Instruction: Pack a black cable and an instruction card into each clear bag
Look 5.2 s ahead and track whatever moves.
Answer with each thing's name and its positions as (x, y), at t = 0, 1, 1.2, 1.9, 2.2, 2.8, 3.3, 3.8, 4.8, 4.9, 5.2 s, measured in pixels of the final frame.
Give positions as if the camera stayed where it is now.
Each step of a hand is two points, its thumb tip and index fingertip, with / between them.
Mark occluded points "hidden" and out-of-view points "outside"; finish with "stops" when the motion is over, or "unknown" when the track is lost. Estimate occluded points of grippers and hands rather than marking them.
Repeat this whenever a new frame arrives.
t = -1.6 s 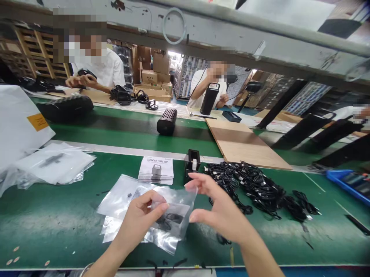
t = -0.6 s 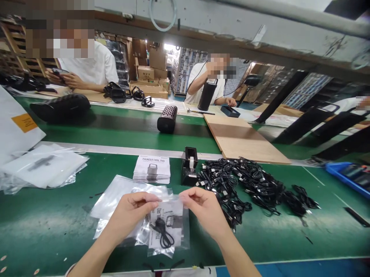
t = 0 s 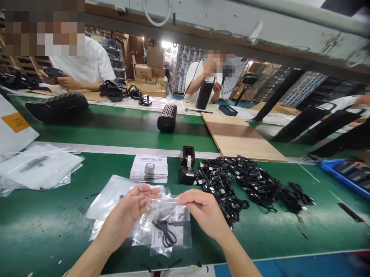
clear bag with card and black cable: (171, 225) (164, 208) (164, 205) hidden hidden hidden hidden hidden hidden hidden hidden
clear plastic bag: hidden hidden hidden (131, 214) (131, 214) (131, 214) (144, 209) (146, 212) (155, 213) stops
white instruction card: (150, 166) (150, 166) (150, 166) (145, 167) (145, 169) (168, 216) (198, 213) (201, 227) (143, 216) stops
coiled black cable: hidden hidden hidden hidden hidden hidden hidden hidden (223, 210) (219, 210) (191, 213)
left hand: (148, 193)/(156, 193) (157, 194)/(155, 203) (160, 198)/(157, 205) unknown
right hand: (187, 204)/(176, 206) (188, 187)/(189, 196) (171, 199)/(173, 214) (150, 179)/(147, 167) (152, 176)/(151, 172) (185, 215)/(184, 217) (211, 221)/(211, 226) (212, 239)/(215, 250) (207, 213)/(211, 208) (216, 214)/(215, 208) (198, 208)/(195, 206)

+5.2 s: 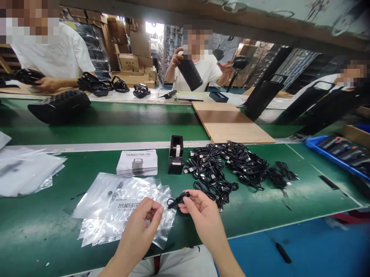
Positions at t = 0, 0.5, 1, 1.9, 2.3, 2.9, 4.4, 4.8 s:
clear plastic bag: (133, 206) (113, 220) hidden (131, 214) (139, 210) (142, 197) hidden hidden
white instruction card: (128, 211) (97, 233) (96, 241) (143, 212) (149, 208) (150, 195) hidden hidden
coiled black cable: (178, 201) hidden hidden (138, 218) (143, 219) (151, 208) hidden hidden
white instruction card: (138, 161) (138, 161) (138, 161) (138, 161) (138, 161) (138, 161) (133, 163) (129, 163)
left hand: (163, 207)/(162, 216) (145, 201)/(145, 207) (110, 202)/(118, 176) (139, 193)/(144, 187) (137, 188)/(147, 186) (145, 187)/(148, 185) (71, 221)/(85, 217) (101, 172)/(109, 169)
right hand: (184, 196)/(182, 194) (149, 199)/(149, 215) (118, 207)/(117, 213) (161, 186)/(158, 191) (170, 186)/(158, 189) (171, 165)/(171, 171) (139, 171)/(139, 167) (125, 169)/(135, 164)

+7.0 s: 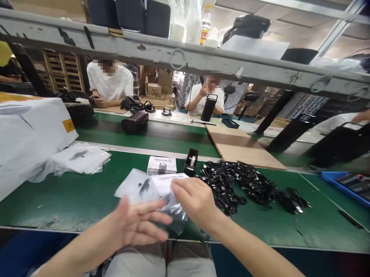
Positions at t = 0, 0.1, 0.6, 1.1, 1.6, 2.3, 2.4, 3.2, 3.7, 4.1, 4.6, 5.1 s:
clear plastic bag: (147, 191) (147, 191) (150, 191) (154, 193) (154, 192) (153, 193) (153, 192) (154, 190) (157, 189) (154, 188) (159, 190) (157, 189)
white instruction card: (171, 185) (174, 202) (193, 210) (202, 204) (198, 212) (196, 201) (196, 203) (185, 216) (176, 196) (153, 188) stops
coiled black cable: hidden hidden hidden hidden hidden hidden hidden hidden hidden hidden (195, 196) (181, 195)
left hand: (146, 196)/(160, 200) (156, 195)/(168, 199) (173, 205)/(173, 195) (163, 199)/(161, 184) (166, 195)/(164, 202) (170, 198)/(168, 202) (169, 195)/(169, 202) (172, 197)/(171, 200) (174, 196)/(173, 201) unknown
right hand: (176, 190)/(171, 189) (178, 215)/(171, 209) (202, 207)/(196, 208) (209, 203)/(206, 204) (208, 207)/(203, 211) (204, 201)/(201, 208) (204, 202)/(201, 208) (191, 214)/(187, 220) (185, 202)/(179, 207) (178, 199)/(174, 196) (204, 198)/(201, 203) (185, 197)/(177, 195)

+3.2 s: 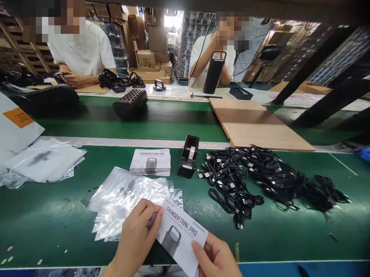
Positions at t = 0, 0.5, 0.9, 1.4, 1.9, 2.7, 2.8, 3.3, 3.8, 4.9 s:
clear plastic bag: (138, 202) (139, 206) (138, 199) (143, 203) (136, 207) hidden (141, 255) (157, 222) (163, 214) (151, 211)
white instruction card: (180, 235) (161, 225) (134, 201) (136, 202) (132, 207) (155, 266) (164, 251) (169, 218) (173, 207) (163, 203)
coiled black cable: hidden hidden hidden (193, 206) (172, 212) (152, 241) (147, 250) (151, 225) (159, 220) (148, 221)
right hand: (188, 238)/(184, 235) (174, 241)/(166, 243) (170, 212)/(165, 208) (206, 211)/(202, 217) (177, 215)/(167, 212) (147, 246)/(152, 245) (167, 235)/(158, 214) (177, 192)/(173, 194) (193, 175)/(189, 163) (193, 178)/(194, 188)

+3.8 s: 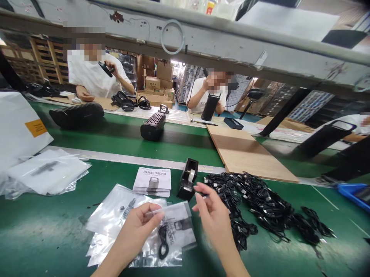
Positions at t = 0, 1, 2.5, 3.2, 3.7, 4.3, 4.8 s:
clear plastic bag: (172, 231) (162, 228) hidden hidden hidden hidden hidden
white instruction card: (176, 228) (167, 223) hidden hidden hidden hidden hidden
coiled black cable: (163, 240) (153, 241) hidden hidden hidden hidden hidden
clear plastic bag: hidden hidden (137, 228) (137, 224) (139, 224) (137, 220) (144, 227)
white instruction card: (153, 180) (153, 180) (150, 180) (189, 227) (179, 225) (172, 257) (153, 231)
left hand: (167, 211)/(165, 215) (159, 209)/(156, 212) (88, 235)/(100, 224) (152, 222)/(147, 223) (150, 220)/(148, 229) (152, 227)/(151, 233) (162, 240)/(160, 247)
right hand: (195, 196)/(192, 185) (194, 200)/(195, 210) (158, 183)/(156, 188) (202, 232)/(200, 238) (189, 233)/(188, 240) (177, 262)/(176, 270) (165, 240)/(165, 257)

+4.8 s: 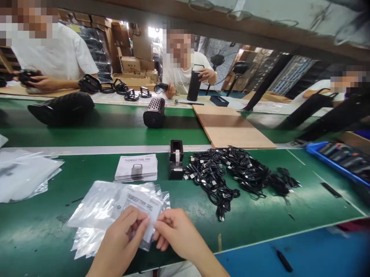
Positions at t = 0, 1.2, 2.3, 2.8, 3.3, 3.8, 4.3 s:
clear plastic bag: (128, 214) (129, 208) (138, 226) (144, 209) stops
white instruction card: (139, 215) (128, 202) (115, 234) (138, 210) (134, 214) (134, 214) (137, 209)
coiled black cable: hidden (165, 217) (136, 237) (143, 214) (139, 221) (138, 220) (143, 217)
left hand: (148, 221)/(148, 228) (151, 211)/(151, 220) (137, 202)/(144, 203) (129, 190)/(137, 193) (127, 188)/(135, 191) (134, 196)/(136, 199) (115, 186)/(134, 178)
right hand: (150, 221)/(152, 235) (170, 219)/(165, 219) (145, 214)/(148, 215) (162, 183)/(153, 184) (163, 184)/(162, 169) (156, 191)/(154, 188) (171, 191)/(151, 192)

